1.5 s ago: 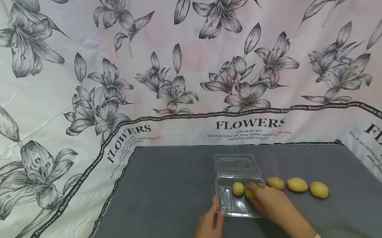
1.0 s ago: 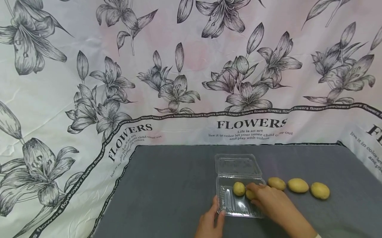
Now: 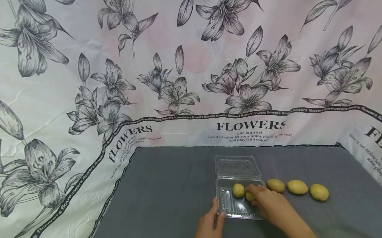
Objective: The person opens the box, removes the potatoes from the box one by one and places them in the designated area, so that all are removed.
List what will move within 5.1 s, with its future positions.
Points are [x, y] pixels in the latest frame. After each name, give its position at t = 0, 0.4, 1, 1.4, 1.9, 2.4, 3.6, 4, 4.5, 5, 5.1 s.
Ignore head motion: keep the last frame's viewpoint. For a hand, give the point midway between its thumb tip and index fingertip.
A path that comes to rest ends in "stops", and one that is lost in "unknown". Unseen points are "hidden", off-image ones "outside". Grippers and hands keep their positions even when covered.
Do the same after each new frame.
small yellow potato: [251, 196] [251, 195] [252, 192] [255, 189] [261, 187] [268, 187] [280, 192] [285, 196] [291, 199] [294, 201] [294, 202]
right hand: [252, 197] [251, 196] [252, 192] [255, 188] [261, 186] [267, 185] [280, 190] [283, 194] [288, 199] [290, 201] [290, 201]

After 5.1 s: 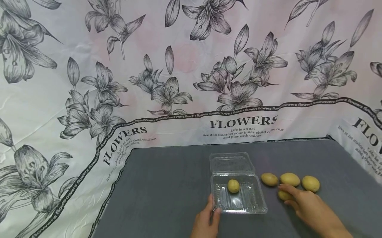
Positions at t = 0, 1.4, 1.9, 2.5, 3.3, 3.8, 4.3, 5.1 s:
right hand: [282, 194] [282, 197] [258, 186] [238, 187] [233, 188] [230, 191] stops

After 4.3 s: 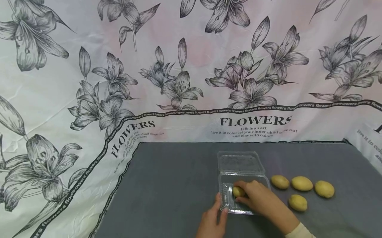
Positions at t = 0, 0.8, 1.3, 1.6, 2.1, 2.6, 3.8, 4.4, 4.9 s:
small yellow potato: [239, 191] [239, 191] [244, 189] [248, 188] [257, 188] [269, 189] [301, 189] [313, 192] [317, 196]
right hand: [237, 193] [237, 191] [242, 189] [247, 188] [255, 189] [263, 188] [300, 189] [311, 193] [314, 196]

